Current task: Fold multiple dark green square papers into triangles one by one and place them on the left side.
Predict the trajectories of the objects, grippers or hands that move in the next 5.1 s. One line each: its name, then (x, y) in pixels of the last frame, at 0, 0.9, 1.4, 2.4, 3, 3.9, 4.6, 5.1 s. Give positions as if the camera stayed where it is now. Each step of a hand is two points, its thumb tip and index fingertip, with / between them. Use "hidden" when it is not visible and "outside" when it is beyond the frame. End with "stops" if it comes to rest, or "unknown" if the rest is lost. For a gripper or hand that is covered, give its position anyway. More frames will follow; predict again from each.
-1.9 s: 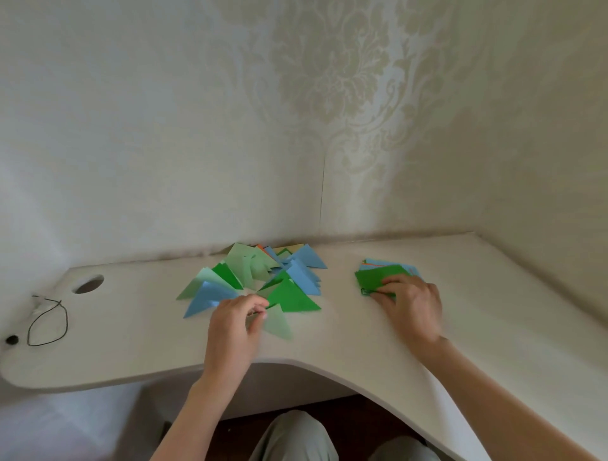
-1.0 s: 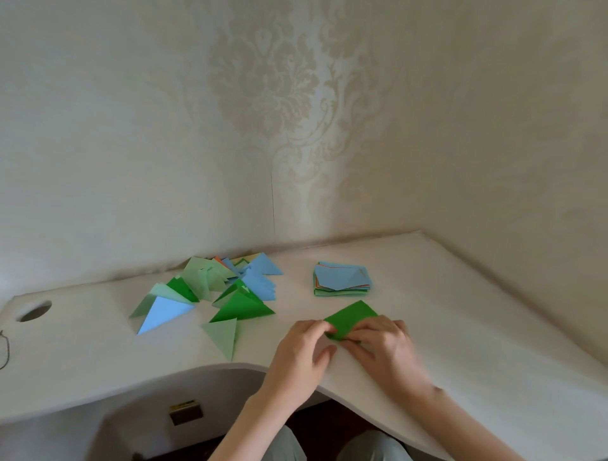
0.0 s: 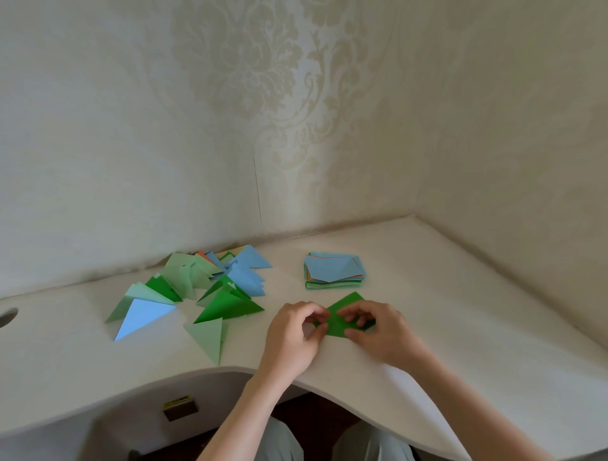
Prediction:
dark green paper: (344, 316) (339, 315) (339, 318) (345, 319) (326, 326) (314, 326) (317, 325) (298, 316)
left hand: (326, 325)/(334, 316) (324, 326)/(328, 323) (339, 324)/(329, 311) (353, 333)/(348, 316) (312, 337)/(316, 324) (298, 325)/(298, 312) (312, 318)/(302, 299) (300, 318)/(295, 311)
right hand: (346, 332)/(338, 315) (348, 331)/(350, 317) (342, 331)/(353, 333) (352, 334)/(348, 323) (349, 334)/(333, 314) (326, 332)/(328, 313) (331, 331)/(331, 316) (310, 314)/(313, 314)

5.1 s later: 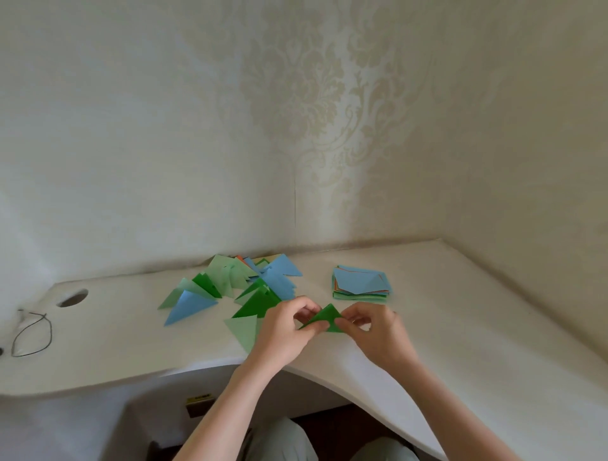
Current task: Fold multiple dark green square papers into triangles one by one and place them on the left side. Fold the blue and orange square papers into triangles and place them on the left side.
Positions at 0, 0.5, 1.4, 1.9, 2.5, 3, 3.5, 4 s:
dark green paper: (326, 319) (263, 306) (248, 317) (251, 313) stops
light green paper triangle: (243, 332) (244, 331) (234, 312) (236, 313) stops
small blue paper: (359, 281) (359, 281) (359, 281) (359, 281) (359, 281) (359, 281) (357, 279) (374, 300)
left hand: (327, 322)/(323, 315) (247, 332)/(242, 311) (226, 314)/(224, 304) (230, 308)/(227, 300) (236, 309)/(229, 292) (245, 298)/(237, 280) (330, 300)/(328, 288) (356, 316)/(360, 295)
right hand: (337, 320)/(340, 320) (282, 304)/(285, 305) (252, 305)/(254, 305) (266, 312)/(265, 309) (286, 304)/(284, 303) (316, 303)/(315, 295) (350, 288)/(350, 292) (372, 318)/(375, 315)

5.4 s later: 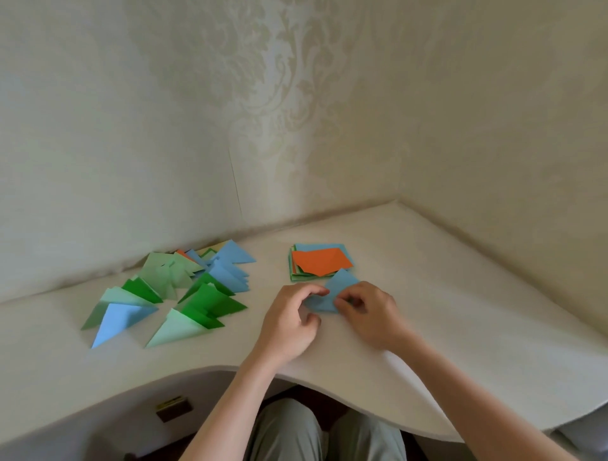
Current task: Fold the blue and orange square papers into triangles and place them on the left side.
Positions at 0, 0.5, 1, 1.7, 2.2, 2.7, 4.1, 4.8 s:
small blue paper: (333, 291) (332, 299) (329, 295) (334, 302) (334, 313) (312, 309) (309, 307) (305, 311)
left hand: (312, 315)/(328, 292) (321, 306)/(323, 298) (329, 300)/(319, 283) (324, 307)/(333, 287) (340, 321)/(334, 299) (297, 313)/(302, 304) (306, 298)/(291, 282) (304, 305)/(294, 287)
right hand: (337, 301)/(335, 304) (340, 317)/(343, 304) (332, 304)/(338, 302) (342, 310)/(341, 291) (368, 326)/(338, 289) (327, 313)/(325, 303) (322, 305)/(324, 294) (316, 311)/(313, 298)

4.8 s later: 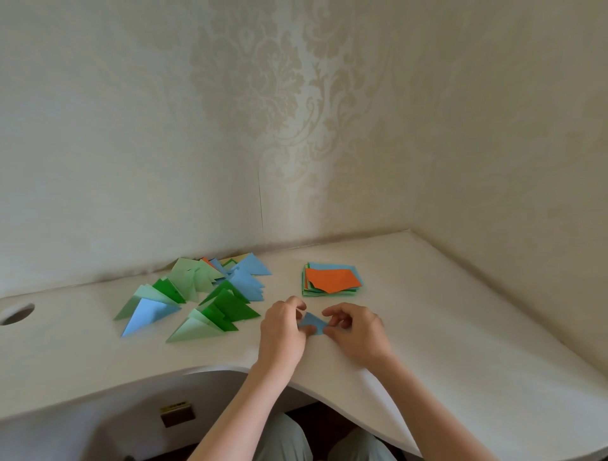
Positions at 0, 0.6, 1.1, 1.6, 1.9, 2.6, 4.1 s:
small blue paper: (313, 324) (314, 310) (283, 257) (287, 260) stops
orange paper: (333, 279) (333, 279) (325, 275) (335, 287) (350, 311) (356, 307) (354, 312)
left hand: (313, 319)/(305, 302) (298, 301)/(298, 301) (269, 248)/(269, 248) (309, 280)/(313, 273) (314, 292)/(312, 274) (341, 313)/(345, 310) (339, 322)/(346, 321)
right hand: (323, 326)/(321, 313) (333, 305)/(337, 300) (322, 290)/(320, 287) (337, 300)/(333, 298) (346, 328)/(343, 326) (345, 321)/(345, 319) (351, 334)/(355, 329)

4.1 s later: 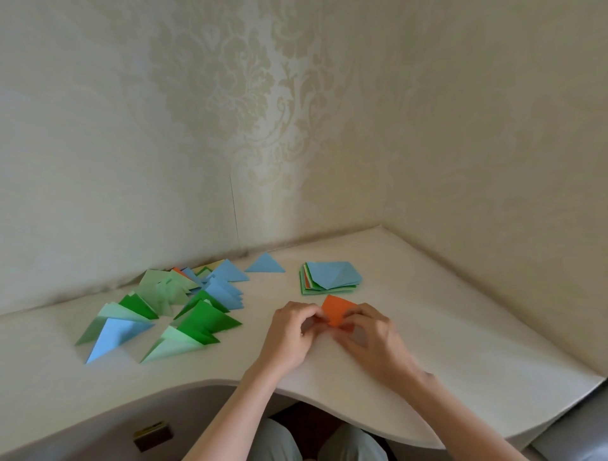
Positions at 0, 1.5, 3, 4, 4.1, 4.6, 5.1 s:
orange paper: (337, 311) (340, 309) (318, 321) (318, 322) (318, 322) (278, 296) (272, 269)
left hand: (323, 322)/(330, 321) (339, 331)/(347, 312) (310, 315)/(308, 315) (312, 315)/(305, 304) (312, 317)/(309, 306) (266, 290)/(268, 285) (257, 264)/(260, 260)
right hand: (336, 333)/(339, 328) (344, 324)/(343, 316) (316, 316)/(325, 309) (332, 325)/(328, 312) (332, 324)/(330, 312) (327, 287)/(328, 272) (324, 304)/(325, 302)

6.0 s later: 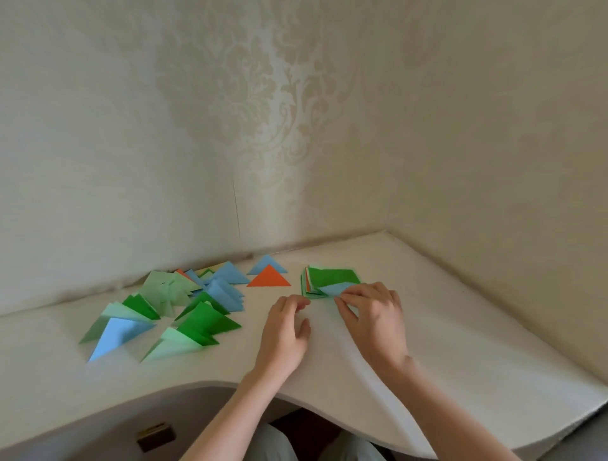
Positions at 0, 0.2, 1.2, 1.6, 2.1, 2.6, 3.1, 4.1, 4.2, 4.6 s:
large blue paper: (339, 289) (339, 305) (336, 310) (335, 312) (331, 312) (331, 317) (328, 317) (331, 314) (332, 318) (327, 327)
left hand: (303, 318)/(308, 303) (314, 326)/(318, 313) (322, 331)/(324, 328) (315, 330)/(321, 320) (306, 327)/(318, 314) (314, 328)/(318, 318) (323, 327)/(310, 307) (331, 345)/(342, 325) (344, 348)/(342, 328) (320, 342)/(322, 340)
right hand: (342, 302)/(342, 304) (333, 328)/(334, 330) (324, 334)/(331, 331) (332, 337)/(327, 322) (337, 327)/(341, 332) (332, 339)/(340, 340) (329, 335)/(341, 337) (341, 338)/(338, 325) (352, 335)/(342, 317) (352, 345)/(333, 323)

